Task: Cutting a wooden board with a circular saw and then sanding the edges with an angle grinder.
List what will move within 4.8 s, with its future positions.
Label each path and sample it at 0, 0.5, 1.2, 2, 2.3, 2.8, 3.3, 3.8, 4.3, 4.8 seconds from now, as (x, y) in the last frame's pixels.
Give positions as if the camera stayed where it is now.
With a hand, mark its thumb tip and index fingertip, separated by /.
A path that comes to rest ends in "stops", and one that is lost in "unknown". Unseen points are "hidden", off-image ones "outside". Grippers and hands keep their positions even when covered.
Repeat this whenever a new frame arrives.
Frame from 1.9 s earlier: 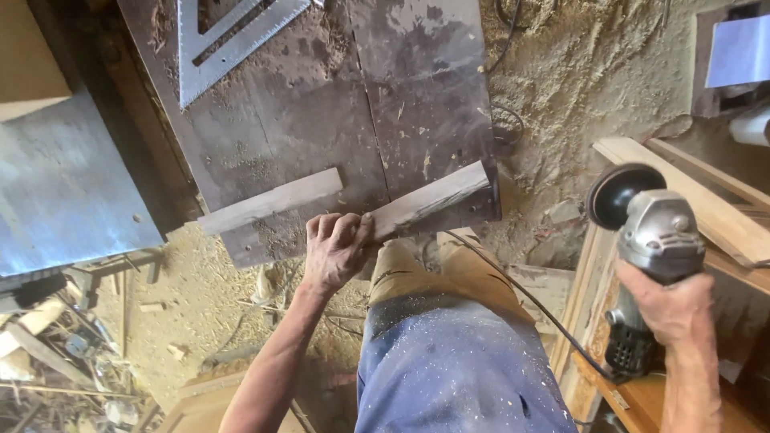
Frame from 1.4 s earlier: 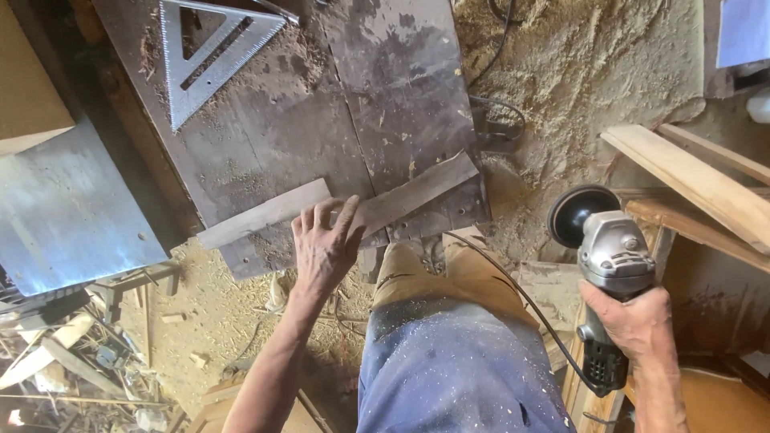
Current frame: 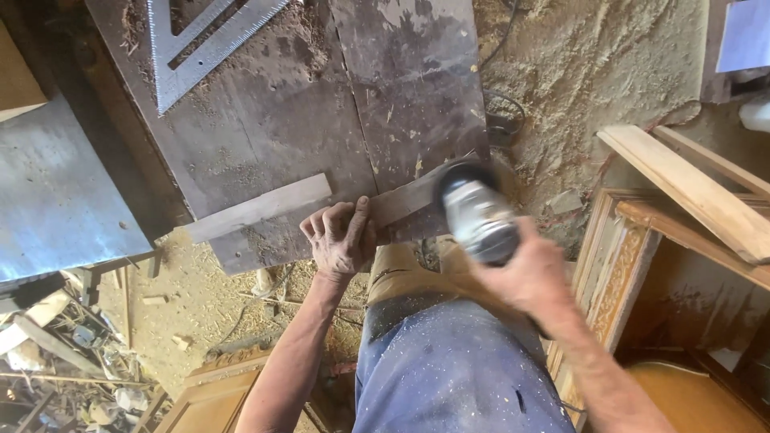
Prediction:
angle grinder: (491, 238) (545, 224) (650, 332) (594, 284) (593, 285) (593, 282) (593, 286) (588, 283) (584, 269) (590, 282)
short wooden strip: (411, 198) (415, 196) (458, 210) (483, 196) stops
left hand: (368, 222)/(368, 200) (371, 220)/(367, 199) (414, 198)/(453, 180) (477, 205)/(496, 176) (480, 209)/(496, 178) (486, 202)/(497, 175) (489, 212)/(494, 176) (492, 206)/(494, 176) (492, 209)/(493, 176) (488, 211)/(494, 177)
right hand: (473, 263)/(502, 237) (514, 241)/(541, 217) (652, 330)/(630, 296) (589, 278)/(558, 267) (589, 278)/(558, 270) (592, 278)/(559, 275) (592, 283)/(556, 275) (587, 278)/(553, 280) (582, 264)/(550, 267) (588, 278)/(552, 271)

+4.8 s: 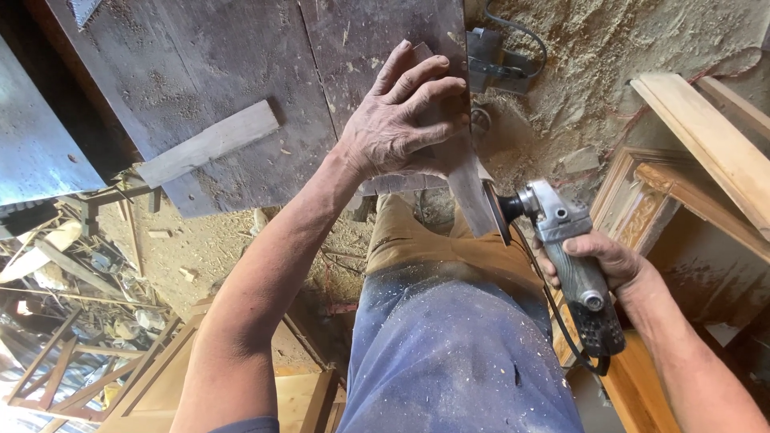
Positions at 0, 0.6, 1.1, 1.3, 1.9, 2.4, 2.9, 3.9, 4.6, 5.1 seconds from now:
angle grinder: (570, 255) (626, 296) (637, 302) (631, 312) (575, 289) (563, 257) (575, 244) (565, 245) (548, 271) (553, 242)
short wooden strip: (454, 144) (428, 138) (404, 204) (391, 159) (467, 152) (474, 149) (471, 146) (468, 141) stops
left hand: (462, 165)/(470, 123) (424, 178)/(448, 105) (394, 245)/(390, 240) (347, 110)/(340, 102) (471, 100)/(462, 51) (462, 100)/(466, 48) (469, 98)/(467, 47) (460, 96)/(473, 48) stops
right hand: (568, 251)/(531, 239) (630, 295)/(596, 270) (643, 304)/(612, 267) (636, 315)/(607, 273) (577, 286)/(544, 271) (565, 252)/(532, 240) (578, 239)/(537, 228) (564, 235)/(529, 229) (549, 263)/(522, 254) (554, 236)/(522, 226)

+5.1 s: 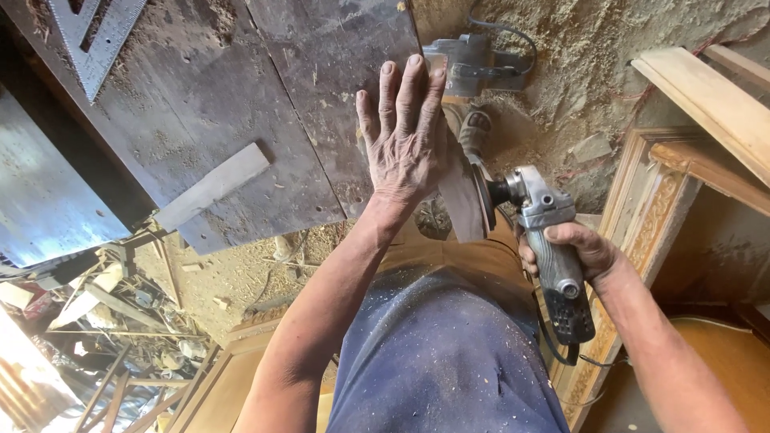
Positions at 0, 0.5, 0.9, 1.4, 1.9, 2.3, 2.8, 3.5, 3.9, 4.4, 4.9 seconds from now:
angle grinder: (551, 243) (553, 227) (549, 271) (549, 243) (597, 273) (587, 283) (583, 266) (472, 256) (572, 209) (571, 225) (569, 230)
short wooden strip: (449, 154) (448, 152) (449, 153) (448, 153) (401, 167) (406, 154) (423, 182) (430, 180) (427, 187) (429, 180) (409, 182)
left hand: (439, 114)/(439, 72) (442, 112)/(441, 73) (442, 114)/(440, 74) (442, 114)/(441, 73) (396, 142)/(399, 105) (408, 235)/(370, 193) (413, 257)/(402, 215) (387, 227)/(383, 229) (381, 223)/(383, 224) (375, 226)/(378, 219) (364, 224)/(347, 207)
right hand: (549, 237)/(520, 229) (549, 222)/(520, 213) (548, 264)/(523, 252) (547, 237)/(518, 227) (597, 271)/(575, 203) (592, 285)/(569, 238) (574, 260)/(565, 243) (463, 294)/(490, 251) (534, 241)/(566, 205) (537, 255)/(568, 221) (536, 261)/(568, 225)

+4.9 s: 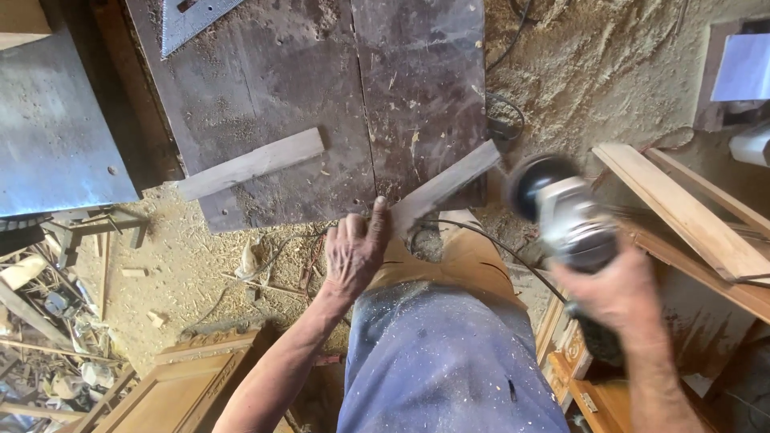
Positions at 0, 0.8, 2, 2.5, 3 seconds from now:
angle grinder: (577, 243) (462, 232) (627, 247) (606, 221) (661, 246)
short wooden strip: (436, 191) (428, 185) (417, 177) (439, 185) (428, 182)
left hand: (382, 226)/(379, 202) (390, 233)/(379, 193) (418, 194)/(429, 157) (460, 193)/(461, 168) (444, 174)/(438, 176)
right hand: (549, 266)/(575, 241) (453, 261)/(482, 234) (620, 245)/(602, 188) (604, 220)/(568, 215) (673, 249)/(628, 208)

